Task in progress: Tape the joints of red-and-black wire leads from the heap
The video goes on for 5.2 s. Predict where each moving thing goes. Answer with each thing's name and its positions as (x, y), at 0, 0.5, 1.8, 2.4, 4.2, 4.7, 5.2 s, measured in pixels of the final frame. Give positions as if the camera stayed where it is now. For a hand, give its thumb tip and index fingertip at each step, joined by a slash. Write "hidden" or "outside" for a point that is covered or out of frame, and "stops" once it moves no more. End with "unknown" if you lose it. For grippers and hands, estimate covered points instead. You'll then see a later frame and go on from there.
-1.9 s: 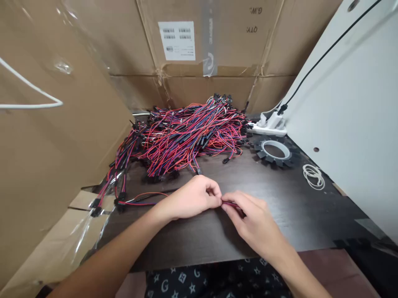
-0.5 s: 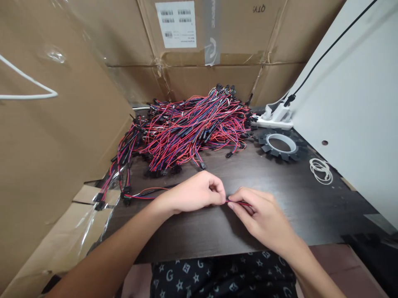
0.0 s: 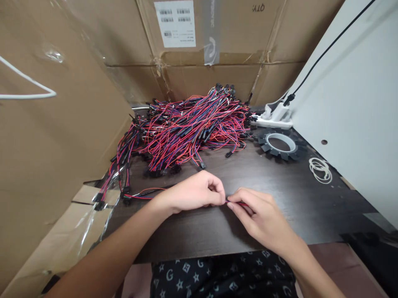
left hand: (224, 204)/(224, 205) (224, 200)/(226, 206) (227, 197)/(222, 202) stops
right hand: (231, 203)/(229, 209) (234, 202)/(232, 210) (236, 198)/(234, 205) (238, 196)/(235, 205) unknown

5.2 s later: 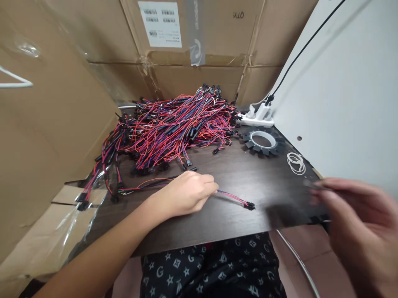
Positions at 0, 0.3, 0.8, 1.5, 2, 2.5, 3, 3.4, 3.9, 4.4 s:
red-and-black wire lead with connectors: (188, 188) (186, 182) (185, 180) (184, 180) (182, 179) stops
small piece of tape: (313, 186) (215, 192) (215, 170) (215, 176) (214, 174) (214, 175) (213, 173) (213, 173) (213, 172) (214, 183)
left hand: (214, 190)/(211, 195) (210, 183)/(209, 188) (209, 179)/(207, 183) (209, 181)/(205, 186) (209, 180)/(207, 184) (208, 178)/(207, 183) (208, 178)/(207, 182) stops
right hand: (301, 188)/(304, 180) (221, 188)/(220, 192) (217, 170)/(211, 167) (218, 175)/(212, 175) (216, 174)/(212, 175) (214, 175)/(211, 175) (213, 174)/(211, 174) (213, 173)/(211, 173) (214, 171)/(212, 170) (216, 181)/(213, 181)

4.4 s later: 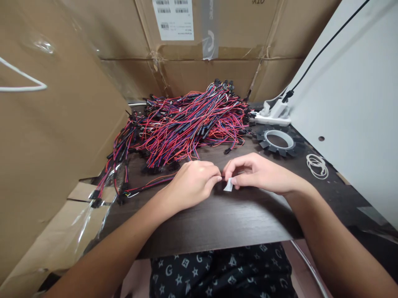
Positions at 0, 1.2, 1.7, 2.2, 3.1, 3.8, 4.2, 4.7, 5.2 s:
left hand: (219, 177)/(218, 183) (219, 175)/(219, 179) (219, 175)/(218, 179) (219, 173)/(223, 177) (216, 174)/(220, 179) (219, 173)/(223, 176) (220, 172)/(222, 178) (217, 172)/(220, 178) (219, 175)/(221, 182)

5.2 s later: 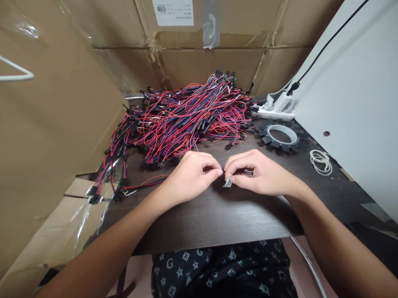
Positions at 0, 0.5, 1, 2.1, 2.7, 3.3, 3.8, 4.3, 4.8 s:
small piece of tape: (228, 183) (228, 183) (231, 169) (229, 172) (229, 172) (228, 172) (229, 172) (229, 170) (228, 189)
right hand: (234, 179)/(229, 186) (233, 180)/(228, 187) (235, 167)/(230, 170) (232, 172)/(226, 174) (231, 172)/(226, 174) (230, 172)/(226, 175) (231, 172)/(227, 174) (233, 169)/(229, 170) (231, 186)/(226, 188)

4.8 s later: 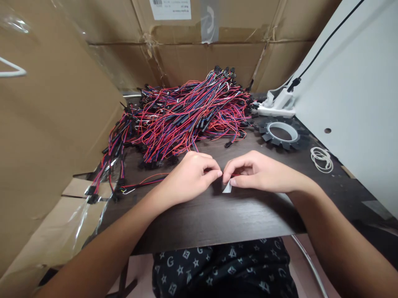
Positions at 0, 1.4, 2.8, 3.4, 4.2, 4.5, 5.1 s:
small piece of tape: (227, 188) (229, 172) (227, 174) (227, 174) (226, 174) (227, 177) (224, 168)
right hand: (231, 185)/(225, 187) (234, 171)/(226, 171) (230, 174)/(225, 174) (229, 175)/(224, 175) (227, 176)/(222, 171) (228, 181)/(220, 173) (227, 176)/(222, 172)

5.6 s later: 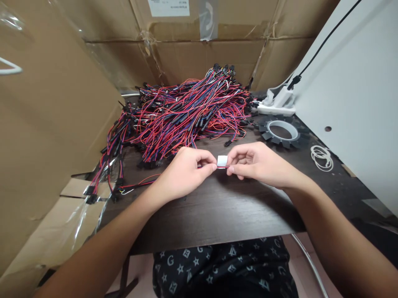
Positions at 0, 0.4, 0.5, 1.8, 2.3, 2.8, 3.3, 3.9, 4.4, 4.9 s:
red-and-black wire lead with connectors: (194, 171) (193, 170) (193, 170) (194, 175) (195, 179) (194, 180) (195, 181) (195, 180) (196, 176) (196, 174)
left hand: (215, 166)/(218, 170) (214, 167)/(218, 171) (214, 167)/(218, 172) (217, 172)/(218, 178) (222, 176)/(220, 180) (222, 176)/(221, 180) (222, 177)/(223, 182) (223, 175)/(222, 178) (226, 180)/(216, 179) (226, 175)/(217, 178)

